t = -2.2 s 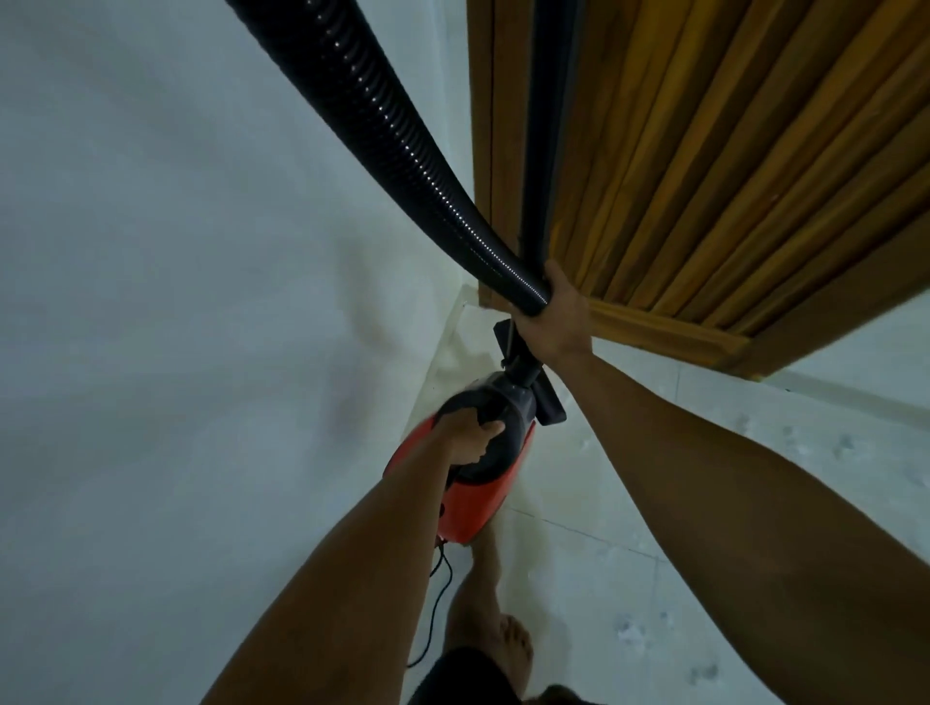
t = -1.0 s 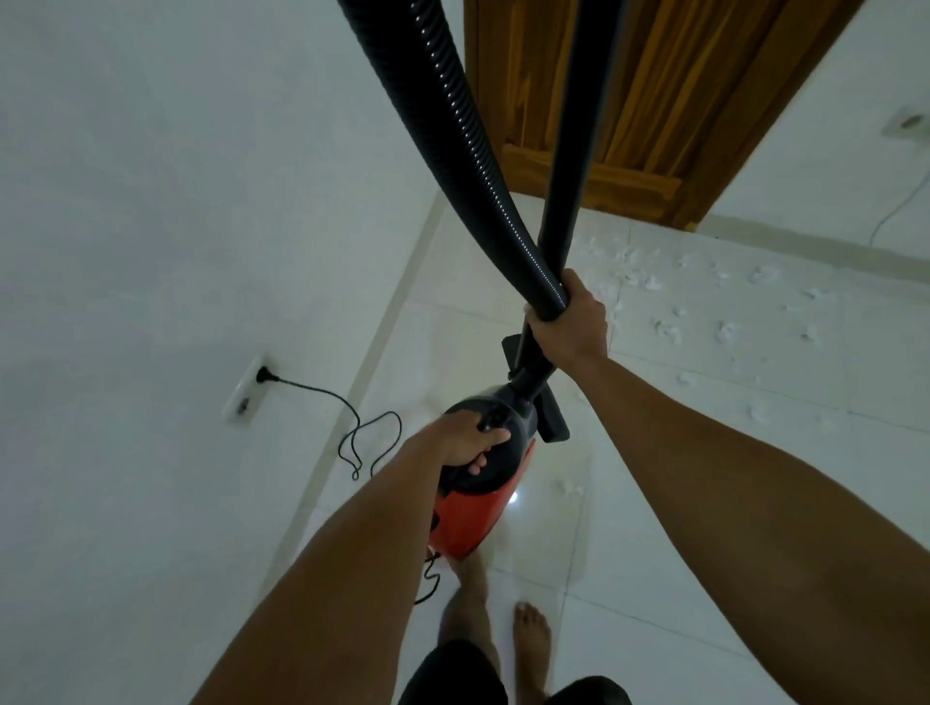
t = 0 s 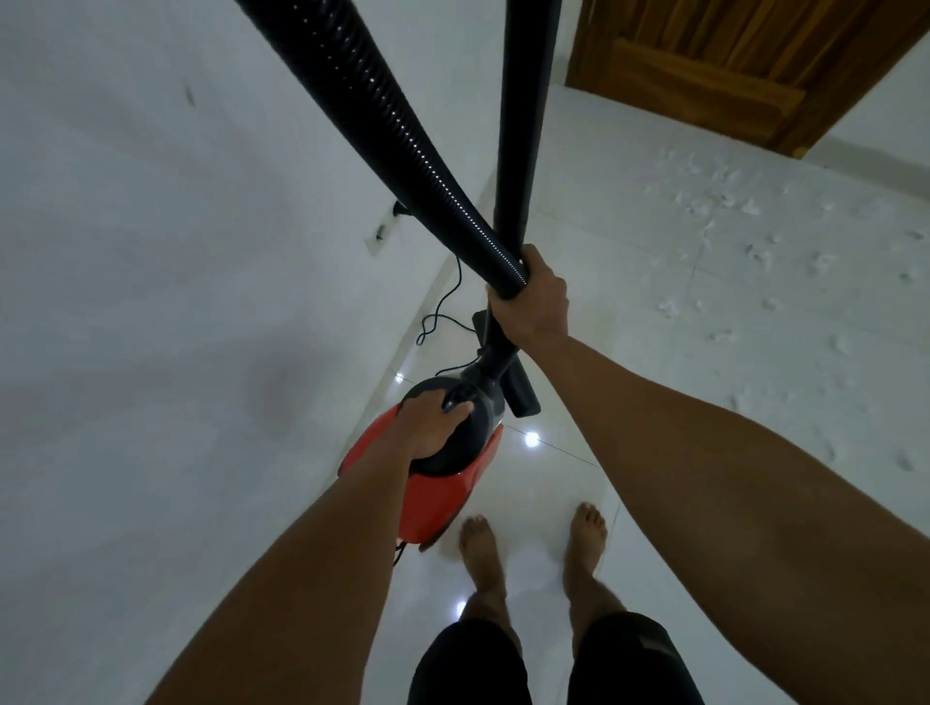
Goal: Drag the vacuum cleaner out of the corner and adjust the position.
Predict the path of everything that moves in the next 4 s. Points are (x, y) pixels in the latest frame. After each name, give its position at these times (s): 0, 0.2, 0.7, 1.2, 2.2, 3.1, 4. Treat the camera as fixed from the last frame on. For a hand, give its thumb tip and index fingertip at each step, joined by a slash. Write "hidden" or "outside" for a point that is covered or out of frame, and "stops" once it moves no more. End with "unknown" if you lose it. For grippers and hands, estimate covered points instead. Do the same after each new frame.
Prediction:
red and black vacuum cleaner canister: (433, 458) (412, 450) (480, 456) (515, 456) (523, 450) stops
black vacuum wand with floor nozzle and hose: (513, 196) (476, 208) (552, 290) (577, 326) (594, 323) (594, 334) (591, 261)
left hand: (469, 401)/(455, 397) (439, 395)/(431, 390) (506, 421)/(495, 417) (542, 431)/(531, 430) (544, 428)/(529, 429) (507, 473)/(514, 429) (601, 297)/(572, 269)
right hand: (493, 286)/(506, 259) (458, 287)/(470, 263) (529, 337)/(540, 324) (559, 362)/(569, 349) (578, 377)/(567, 354) (581, 350)/(595, 344) (583, 352)/(589, 343)

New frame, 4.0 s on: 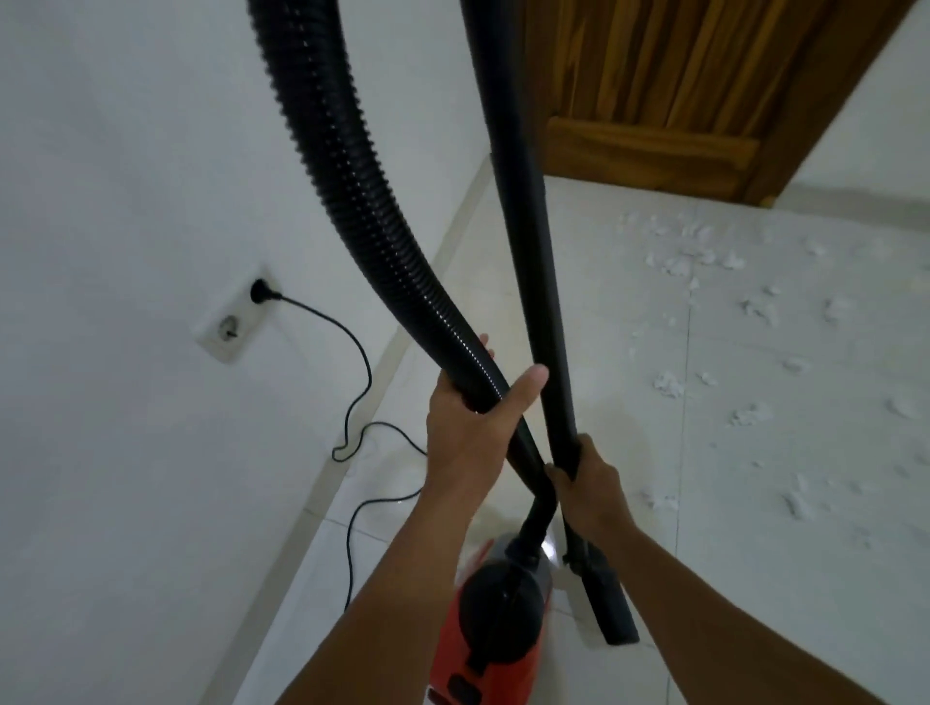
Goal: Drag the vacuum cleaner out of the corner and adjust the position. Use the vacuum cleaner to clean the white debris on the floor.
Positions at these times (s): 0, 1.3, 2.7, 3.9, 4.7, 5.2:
black vacuum wand with floor nozzle and hose: (543, 327) (763, 114) outside (684, 473) outside outside
left hand: (546, 380)/(497, 337) (460, 394)/(459, 384) outside/(887, 334) (671, 496)/(646, 463) outside outside
right hand: (554, 470)/(562, 452) (679, 79)/(681, 32) outside (693, 616)/(699, 548) outside outside

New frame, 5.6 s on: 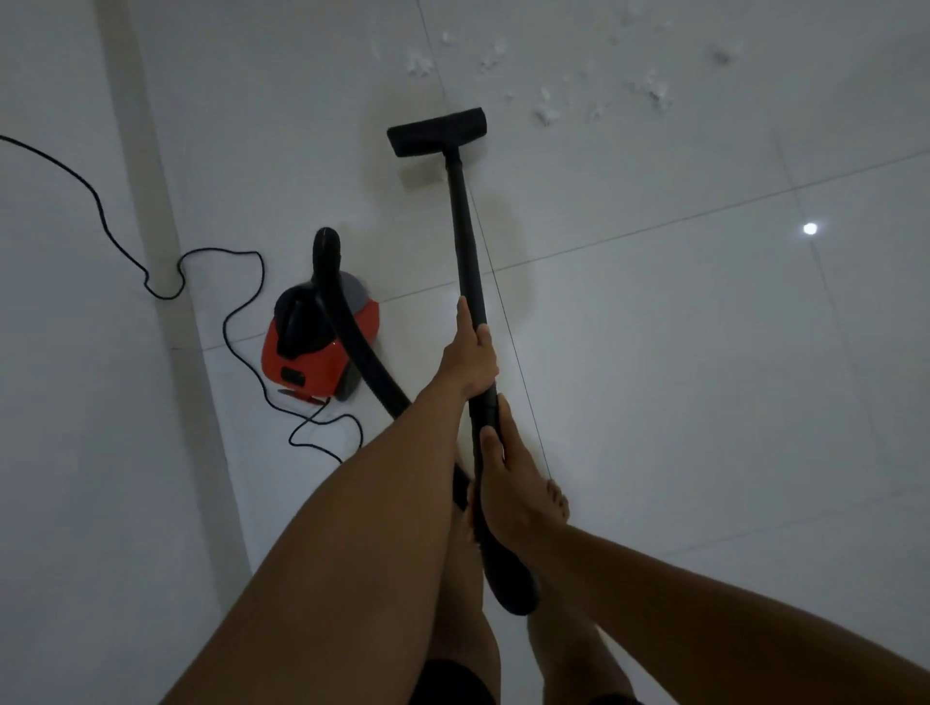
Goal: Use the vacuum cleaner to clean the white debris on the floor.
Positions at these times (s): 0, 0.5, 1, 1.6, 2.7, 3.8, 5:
black vacuum wand with floor nozzle and hose: (472, 302) (523, 363) (534, 387) (524, 390) (513, 381) (483, 301) (455, 222)
left hand: (485, 323)/(460, 296) (531, 389)/(503, 359) (545, 419)/(518, 389) (534, 417)/(508, 387) (527, 410)/(500, 380) (499, 334)/(472, 304) (476, 263)/(446, 234)
right hand: (488, 426)/(497, 389) (533, 501)/(545, 457) (555, 522)/(564, 483) (543, 514)/(551, 478) (536, 501)/(540, 470) (501, 406)/(503, 378) (474, 315)/(479, 297)

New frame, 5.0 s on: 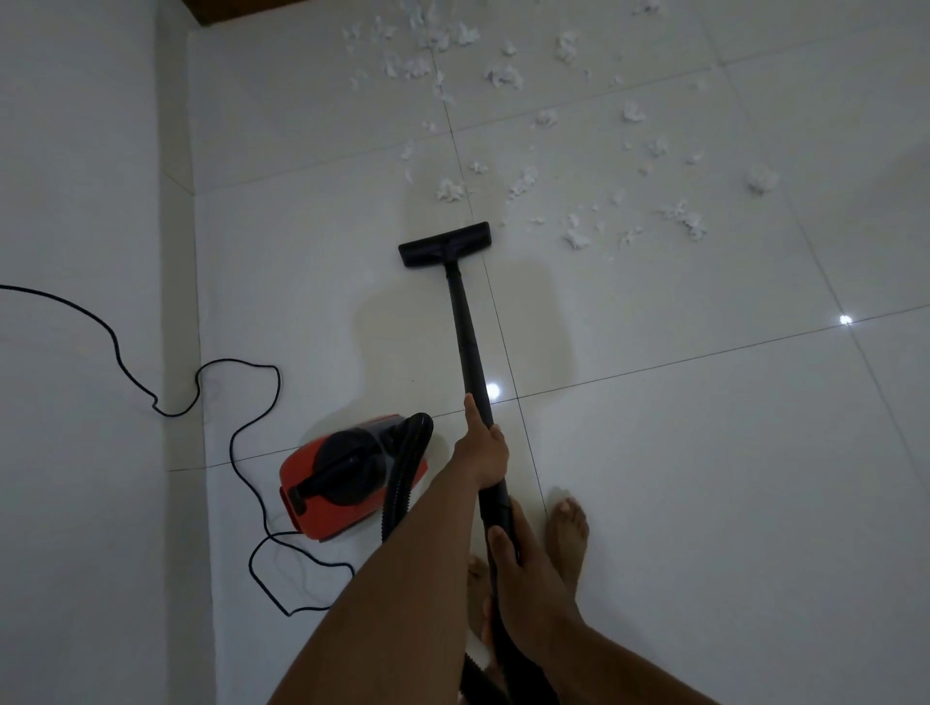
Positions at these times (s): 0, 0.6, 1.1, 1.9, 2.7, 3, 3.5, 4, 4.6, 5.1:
black vacuum wand with floor nozzle and hose: (475, 390) (477, 321) (472, 291) (465, 292) (458, 287) (459, 284) (460, 278) (462, 280) (458, 279) (459, 293)
left hand: (498, 428)/(466, 390) (499, 362)/(466, 333) (492, 339)/(461, 310) (479, 319)/(452, 300) (475, 316)/(448, 300) (480, 318)/(452, 299) (479, 312)/(452, 294) (477, 311)/(450, 295) (472, 312)/(446, 293) (474, 322)/(446, 302)
right hand: (493, 523)/(499, 488) (516, 426)/(508, 427) (508, 385)/(501, 375) (483, 379)/(488, 356) (469, 386)/(487, 352) (476, 383)/(493, 353) (477, 376)/(486, 348) (479, 377)/(493, 349) (469, 379)/(489, 344) (474, 389)/(489, 358)

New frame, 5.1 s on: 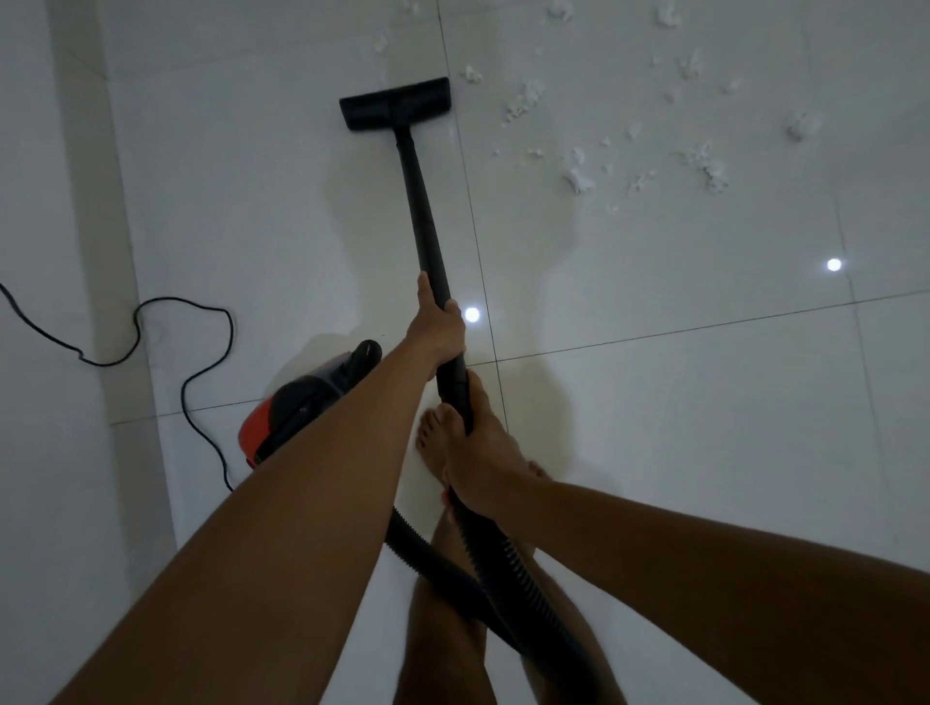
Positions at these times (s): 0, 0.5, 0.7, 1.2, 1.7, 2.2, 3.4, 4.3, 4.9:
red and black vacuum cleaner canister: (295, 413) (295, 413) (295, 413) (258, 389) (229, 339) (327, 255) (327, 255) (265, 166) (221, 104)
black vacuum wand with floor nozzle and hose: (433, 272) (423, 266) (418, 266) (392, 222) (378, 165) (357, 72) (374, 46) outside outside
left hand: (450, 304)/(418, 273) (442, 303)/(412, 273) (437, 305)/(407, 273) (418, 264)/(387, 234) (408, 216)/(378, 188) (387, 129)/(358, 107) (404, 102)/(373, 85) outside outside
right hand: (442, 403)/(464, 360) (426, 401)/(448, 361) (419, 403)/(437, 360) (393, 352)/(414, 317) (385, 288)/(401, 258) (354, 177)/(377, 152) (388, 146)/(407, 121) (330, 6)/outside outside

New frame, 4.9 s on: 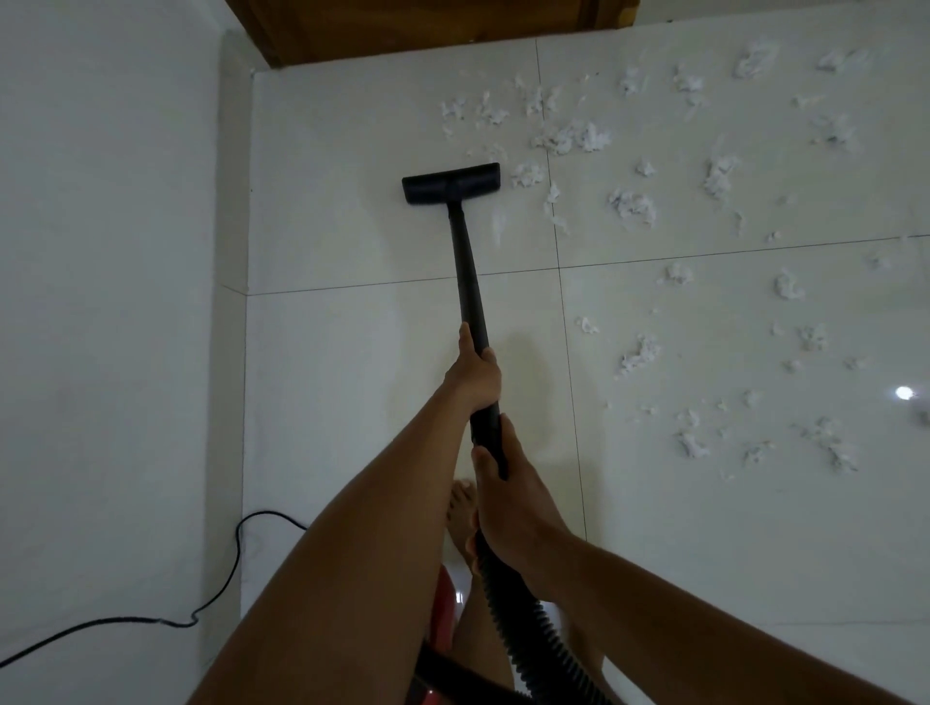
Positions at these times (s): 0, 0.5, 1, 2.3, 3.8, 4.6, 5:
red and black vacuum cleaner canister: (439, 625) (423, 608) stops
black vacuum wand with floor nozzle and hose: (472, 317) (460, 297) (460, 298) (467, 304) (452, 285) (450, 233) (449, 207)
left hand: (487, 349)/(463, 322) (476, 330)/(452, 303) (476, 326)/(452, 302) (482, 333)/(458, 308) (470, 322)/(448, 295) (466, 272)/(445, 247) (464, 248)/(444, 223)
right hand: (479, 447)/(490, 402) (461, 417)/(477, 379) (466, 411)/(478, 379) (470, 427)/(488, 386) (449, 407)/(465, 368) (444, 339)/(466, 311) (441, 310)/(463, 282)

